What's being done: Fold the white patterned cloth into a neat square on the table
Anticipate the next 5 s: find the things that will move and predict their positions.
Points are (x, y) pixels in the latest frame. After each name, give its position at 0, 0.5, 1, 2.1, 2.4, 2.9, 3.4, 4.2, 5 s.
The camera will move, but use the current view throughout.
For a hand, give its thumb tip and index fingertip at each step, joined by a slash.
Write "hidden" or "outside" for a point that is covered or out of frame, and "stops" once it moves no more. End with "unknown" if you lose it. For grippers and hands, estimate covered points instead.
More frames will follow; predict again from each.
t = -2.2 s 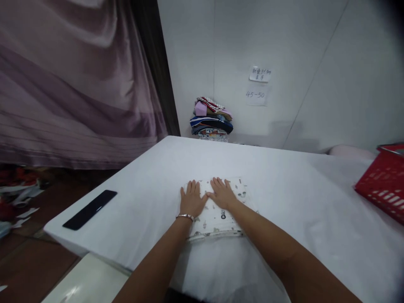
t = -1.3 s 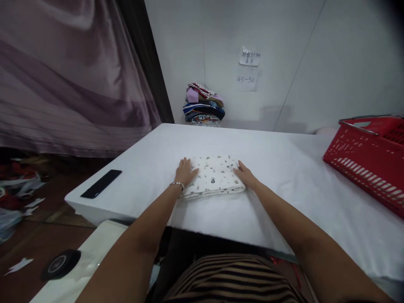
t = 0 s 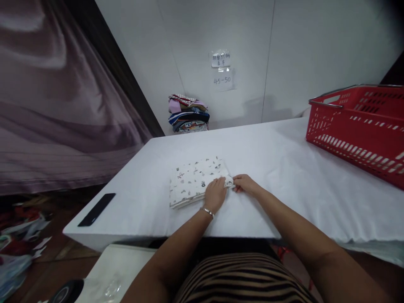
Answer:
left hand: (225, 186)/(225, 178) (226, 191)/(227, 182) (226, 195)/(225, 185) (184, 203)/(185, 199) (185, 203)/(186, 200) (185, 201)/(188, 198) (185, 202)/(189, 202) (185, 202)/(187, 204) (189, 206)/(191, 202)
right hand: (233, 184)/(230, 183) (232, 182)/(232, 176) (228, 183)/(231, 177) (218, 191)/(215, 187) (214, 193)/(213, 193) (215, 189)/(216, 192) (214, 193)/(209, 194) (211, 194)/(207, 196) (219, 194)/(212, 192)

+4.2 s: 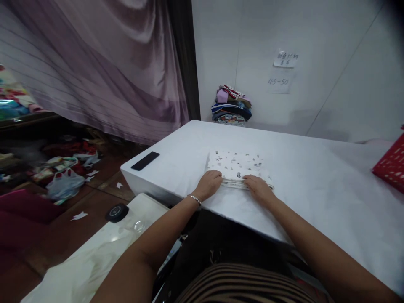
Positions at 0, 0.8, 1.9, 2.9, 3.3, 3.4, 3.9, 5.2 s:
left hand: (221, 181)/(221, 183) (223, 186)/(225, 183) (229, 182)/(229, 174) (230, 186)/(230, 175) stops
right hand: (247, 183)/(242, 184) (254, 187)/(247, 183) (270, 171)/(271, 180) (272, 188)/(268, 178) (270, 186)/(267, 177) (272, 186)/(267, 178) (266, 187)/(268, 176) (265, 183)/(268, 167)

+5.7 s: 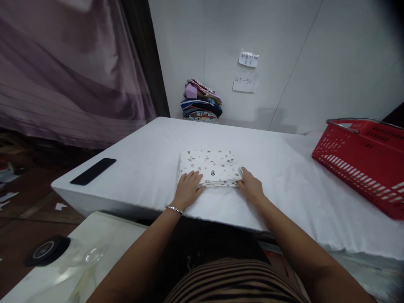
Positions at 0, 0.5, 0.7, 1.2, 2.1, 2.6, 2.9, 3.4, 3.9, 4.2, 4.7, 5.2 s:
right hand: (240, 180)/(243, 169) (241, 181)/(243, 176) (244, 177)/(241, 172) (244, 181)/(243, 178) (222, 181)/(225, 169) (222, 166)/(227, 158) unknown

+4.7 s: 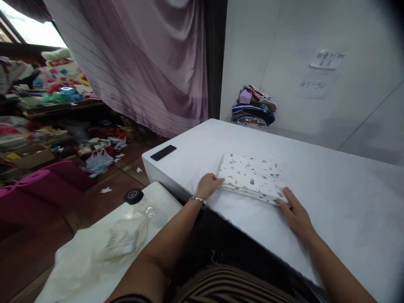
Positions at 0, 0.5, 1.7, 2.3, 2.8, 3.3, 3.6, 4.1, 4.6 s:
left hand: (223, 179)/(217, 183) (220, 179)/(216, 182) (221, 180)/(217, 184) (233, 190)/(236, 179) (220, 183)/(234, 179) (223, 182)/(235, 178) (224, 181)/(234, 179) (222, 182)/(232, 179) (221, 174)/(232, 169)
right hand: (280, 201)/(282, 189) (279, 202)/(283, 189) (284, 197)/(285, 188) (266, 201)/(264, 186) (280, 202)/(268, 190) (285, 200)/(268, 185) (283, 198)/(267, 187) (283, 199)/(269, 185) (292, 189)/(278, 175)

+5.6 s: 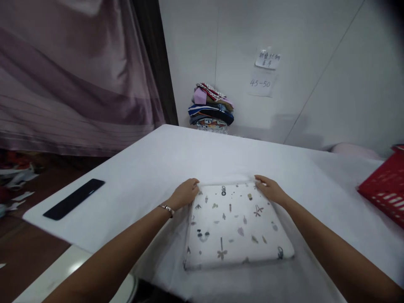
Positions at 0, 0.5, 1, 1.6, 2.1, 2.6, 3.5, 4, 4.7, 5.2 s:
white patterned cloth: (234, 222) (233, 223) (233, 223) (233, 222) (231, 223) (232, 224) (239, 163) (223, 212) stops
left hand: (197, 187)/(200, 182) (211, 187)/(210, 190) (209, 186)/(209, 189) (209, 185)/(206, 185) (210, 188)/(205, 189) (208, 190)/(208, 187) (189, 173)/(195, 161) (190, 240)/(197, 233) (216, 240)/(217, 231) (215, 242)/(216, 233)
right hand: (256, 182)/(253, 177) (246, 183)/(245, 187) (244, 186)/(242, 188) (244, 185)/(242, 182) (246, 192)/(244, 186) (249, 189)/(245, 183) (289, 180)/(277, 169) (267, 241)/(255, 235) (246, 242)/(240, 230) (248, 242)/(241, 229)

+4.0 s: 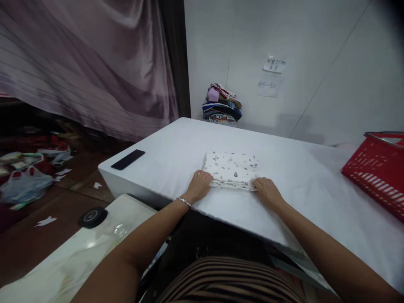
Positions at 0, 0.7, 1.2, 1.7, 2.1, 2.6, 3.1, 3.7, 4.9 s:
left hand: (208, 185)/(213, 182) (226, 186)/(226, 182) (225, 188)/(226, 183) (225, 189)/(225, 185) (232, 185)/(232, 185) (230, 187)/(231, 187) (225, 191)/(229, 188) (199, 182)/(199, 186) (201, 184)/(203, 186)
right hand: (261, 190)/(253, 187) (246, 189)/(242, 183) (247, 190)/(243, 183) (248, 190)/(243, 186) (244, 186)/(241, 185) (246, 190)/(241, 187) (234, 195)/(229, 183) (231, 194)/(226, 185) (205, 184)/(205, 185)

